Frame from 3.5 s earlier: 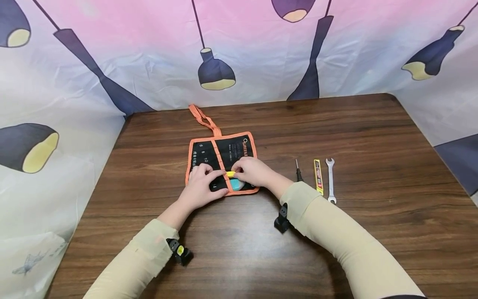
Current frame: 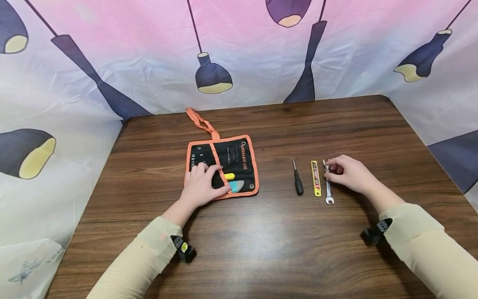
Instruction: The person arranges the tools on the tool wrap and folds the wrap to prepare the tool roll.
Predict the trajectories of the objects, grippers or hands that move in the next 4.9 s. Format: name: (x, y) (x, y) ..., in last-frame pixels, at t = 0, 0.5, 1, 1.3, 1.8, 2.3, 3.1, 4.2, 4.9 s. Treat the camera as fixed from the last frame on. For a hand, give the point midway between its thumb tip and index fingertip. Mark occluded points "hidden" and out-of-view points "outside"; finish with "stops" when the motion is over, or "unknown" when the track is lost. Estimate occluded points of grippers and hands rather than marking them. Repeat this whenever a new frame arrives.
silver open-end wrench: (328, 182) (329, 181) (334, 177) (335, 174) (333, 170) (332, 165) (331, 164) stops
right hand: (321, 171) (319, 178) (325, 177) (326, 175) (325, 176) (327, 174) (327, 171) (327, 170) (332, 168)

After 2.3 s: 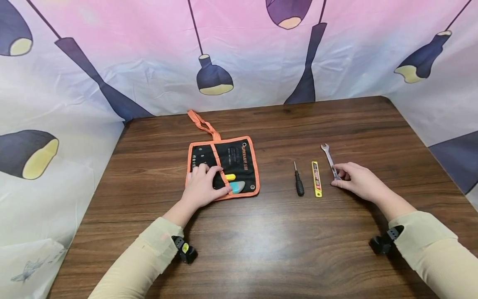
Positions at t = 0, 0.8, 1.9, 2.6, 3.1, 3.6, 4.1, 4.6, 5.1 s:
silver open-end wrench: (332, 164) (330, 165) (330, 165) (331, 162) (331, 159) (330, 156) (327, 150) (323, 151) (318, 148)
right hand: (327, 175) (328, 172) (328, 171) (333, 168) (333, 164) (331, 160) (331, 156) (325, 155) (318, 151)

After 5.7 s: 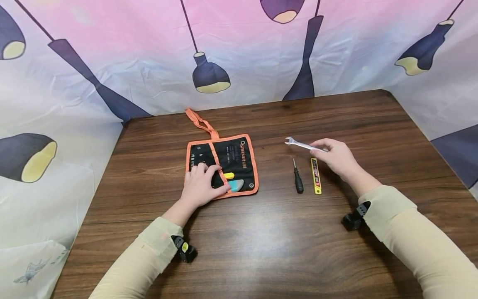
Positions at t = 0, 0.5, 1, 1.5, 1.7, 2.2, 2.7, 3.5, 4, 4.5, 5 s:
silver open-end wrench: (304, 145) (292, 148) (279, 150) (268, 154) (263, 156) (253, 160) (244, 162) (235, 165) (233, 165) stops
right hand: (306, 149) (294, 151) (280, 152) (267, 156) (263, 157) (252, 160) (242, 162) (232, 164) (230, 165) (230, 166) (227, 167)

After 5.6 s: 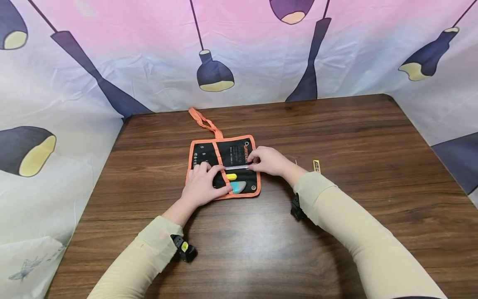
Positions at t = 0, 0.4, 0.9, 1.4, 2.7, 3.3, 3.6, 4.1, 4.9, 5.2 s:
right hand: (242, 166) (249, 166) (247, 166) (241, 166) (239, 167) (231, 168) stops

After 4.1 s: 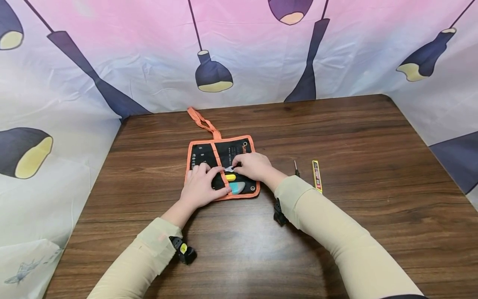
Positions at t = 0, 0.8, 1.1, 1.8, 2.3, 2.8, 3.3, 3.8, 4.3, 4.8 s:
left hand: (221, 179) (221, 179) (221, 179) (219, 176) (219, 173) stops
right hand: (227, 169) (227, 169) (228, 169) (238, 163) (251, 156) (267, 152) (279, 153) (287, 154) (296, 156) (303, 159)

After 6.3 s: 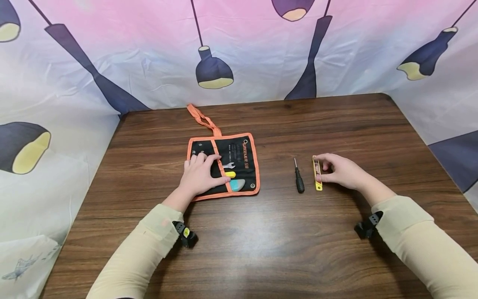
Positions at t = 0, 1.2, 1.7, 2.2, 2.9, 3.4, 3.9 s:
flat yellow blade case: (317, 173) (319, 163) (315, 159) (310, 153) (288, 149) (270, 148) (261, 148)
right hand: (309, 169) (311, 165) (312, 162) (307, 157) (285, 151) (268, 150) (259, 150)

